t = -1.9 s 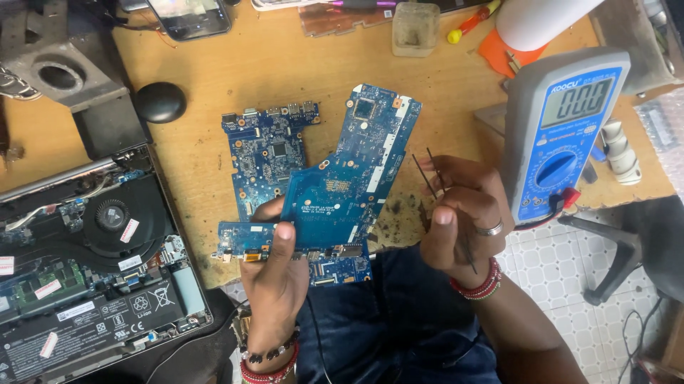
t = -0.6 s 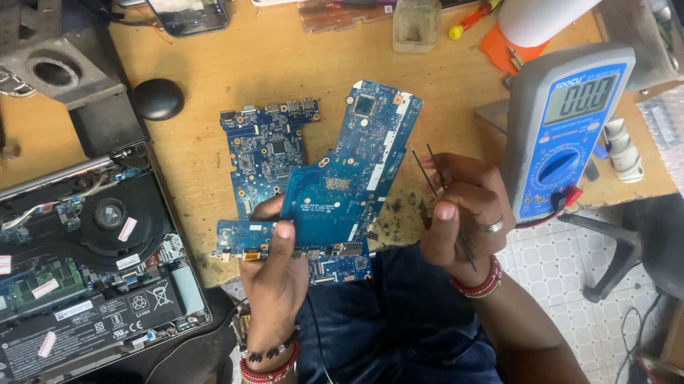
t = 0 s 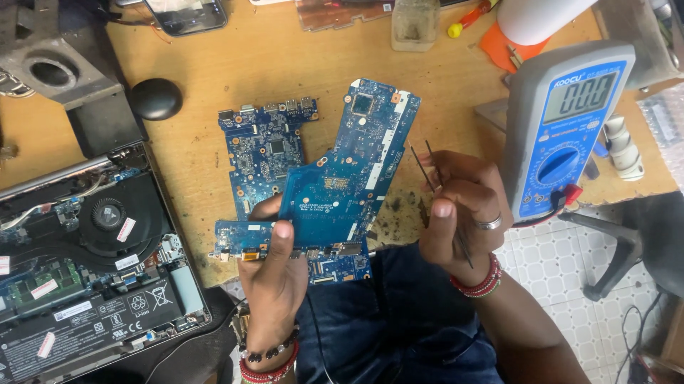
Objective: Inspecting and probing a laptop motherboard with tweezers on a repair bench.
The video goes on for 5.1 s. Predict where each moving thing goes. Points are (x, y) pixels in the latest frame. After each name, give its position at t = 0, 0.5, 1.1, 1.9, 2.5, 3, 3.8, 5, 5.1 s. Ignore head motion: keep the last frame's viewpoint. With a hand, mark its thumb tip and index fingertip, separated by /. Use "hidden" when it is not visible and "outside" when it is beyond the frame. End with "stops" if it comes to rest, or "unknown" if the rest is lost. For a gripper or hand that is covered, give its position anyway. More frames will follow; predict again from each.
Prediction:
black tweezers: (442, 202) (442, 199) (439, 206) (442, 205) (442, 203) (441, 203) (439, 203) (429, 205) (429, 205)
left hand: (286, 227)/(290, 197) (286, 228)/(289, 197) (285, 228)/(287, 197) (285, 229)/(285, 198) (287, 227)/(291, 195) (285, 226)/(288, 195) (285, 226)/(288, 195) (273, 228)/(276, 197) (274, 228)/(277, 197)

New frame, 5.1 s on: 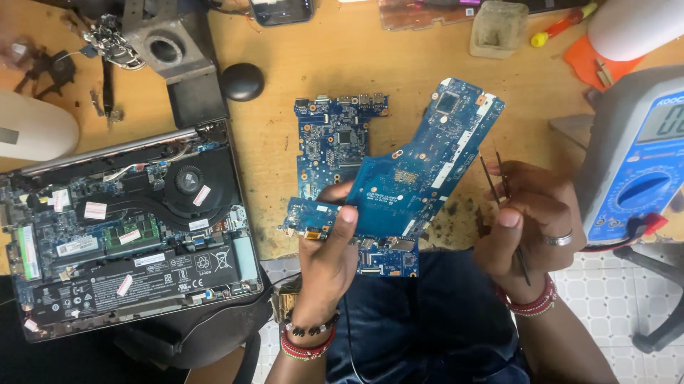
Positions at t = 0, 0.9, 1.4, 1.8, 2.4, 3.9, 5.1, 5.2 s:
right hand: (508, 202)/(509, 203) (515, 203)/(515, 202) (517, 203)/(517, 202) (518, 202)/(519, 199) (513, 199)/(517, 197) (514, 203)/(520, 192) stops

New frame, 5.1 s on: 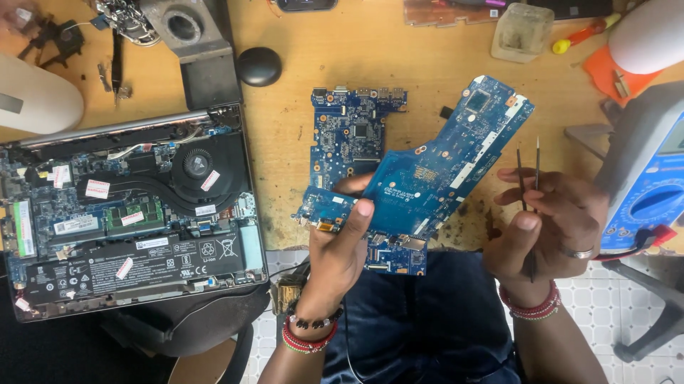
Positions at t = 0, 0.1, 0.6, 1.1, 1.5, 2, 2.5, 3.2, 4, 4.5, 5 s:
black tweezers: (530, 209) (531, 209) (528, 210) (526, 211) (527, 211) (526, 210) (523, 208) (523, 210) (518, 218) (517, 217) (522, 216)
right hand: (532, 210)/(542, 198) (532, 209)/(542, 197) (528, 211)/(539, 199) (526, 210)/(537, 200) (528, 210)/(538, 200) (525, 209)/(535, 199) (519, 200)/(531, 198) (503, 194)/(525, 198) (496, 203)/(520, 202) (494, 199)/(519, 203) (501, 198)/(526, 202)

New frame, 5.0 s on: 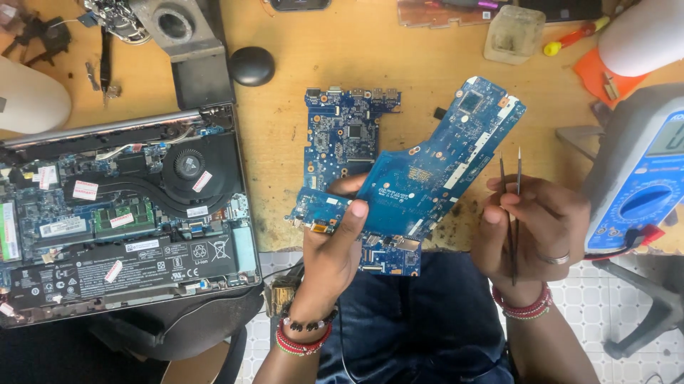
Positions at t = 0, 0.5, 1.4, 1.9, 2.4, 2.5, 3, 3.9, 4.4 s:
L-shaped teal-blue motherboard: (418, 178) (419, 177) (416, 180) (413, 180) (414, 180) (415, 181) (406, 183) (389, 184) (388, 185)
black tweezers: (513, 215) (513, 213) (517, 209) (517, 203) (518, 202) (519, 202) (517, 210) (513, 222) (508, 229)
left hand: (364, 207)/(372, 179) (365, 207)/(372, 180) (362, 210)/(367, 181) (361, 210)/(365, 182) (361, 212)/(364, 182) (362, 213)/(365, 183) (361, 217)/(359, 182) (332, 204)/(340, 178) (333, 204)/(344, 178)
right hand: (493, 199)/(516, 202) (494, 197)/(517, 199) (501, 193)/(523, 201) (500, 197)/(520, 192) (498, 193)/(521, 193) (500, 193)/(522, 192) (503, 200)/(519, 195) (495, 210)/(516, 230) (491, 214)/(503, 236)

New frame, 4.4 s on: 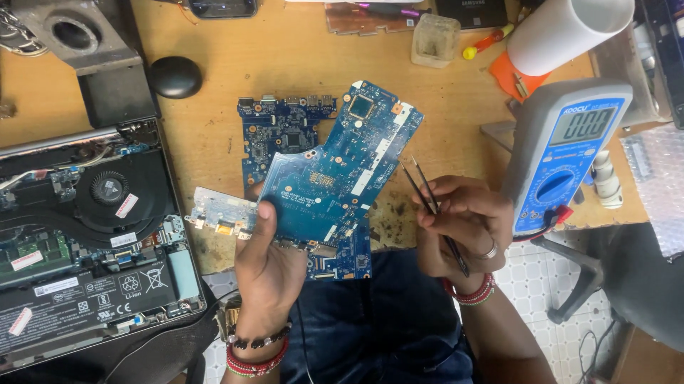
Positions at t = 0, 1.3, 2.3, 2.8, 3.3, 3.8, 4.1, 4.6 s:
black tweezers: (436, 215) (430, 202) (428, 212) (445, 217) (436, 216) (437, 211) (440, 214) (439, 217)
left hand: (264, 209)/(275, 181) (255, 211)/(265, 187) (284, 224)/(277, 182) (288, 219)/(283, 185) (280, 223)/(263, 172) (271, 223)/(283, 203) (269, 224)/(279, 208) (269, 225)/(281, 214)
right hand: (420, 203)/(432, 223) (413, 193)/(422, 201) (416, 201)/(431, 213) (429, 212)/(441, 207) (418, 204)/(437, 205) (420, 205)/(434, 204) (422, 207)/(434, 207) (424, 214)/(428, 216)

